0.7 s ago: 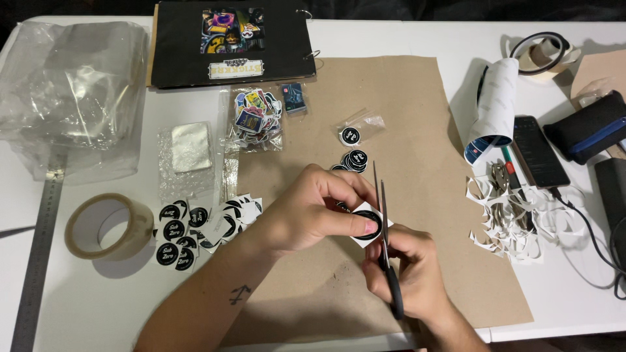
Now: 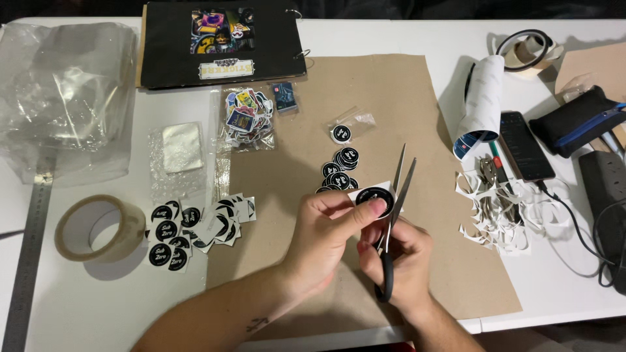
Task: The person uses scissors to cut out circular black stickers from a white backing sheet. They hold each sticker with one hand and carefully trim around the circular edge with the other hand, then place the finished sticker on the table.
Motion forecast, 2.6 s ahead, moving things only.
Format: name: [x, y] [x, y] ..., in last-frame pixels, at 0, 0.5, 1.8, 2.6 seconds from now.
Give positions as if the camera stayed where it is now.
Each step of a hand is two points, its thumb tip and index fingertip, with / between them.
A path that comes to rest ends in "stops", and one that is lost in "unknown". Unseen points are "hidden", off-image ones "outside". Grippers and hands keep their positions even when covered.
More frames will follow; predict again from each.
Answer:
round black sticker on white backing: [374, 200] [373, 205] [372, 206] [362, 207]
left hand: [384, 206]/[375, 223] [383, 208]/[369, 230] [380, 210]/[374, 216] [372, 214]/[362, 217]

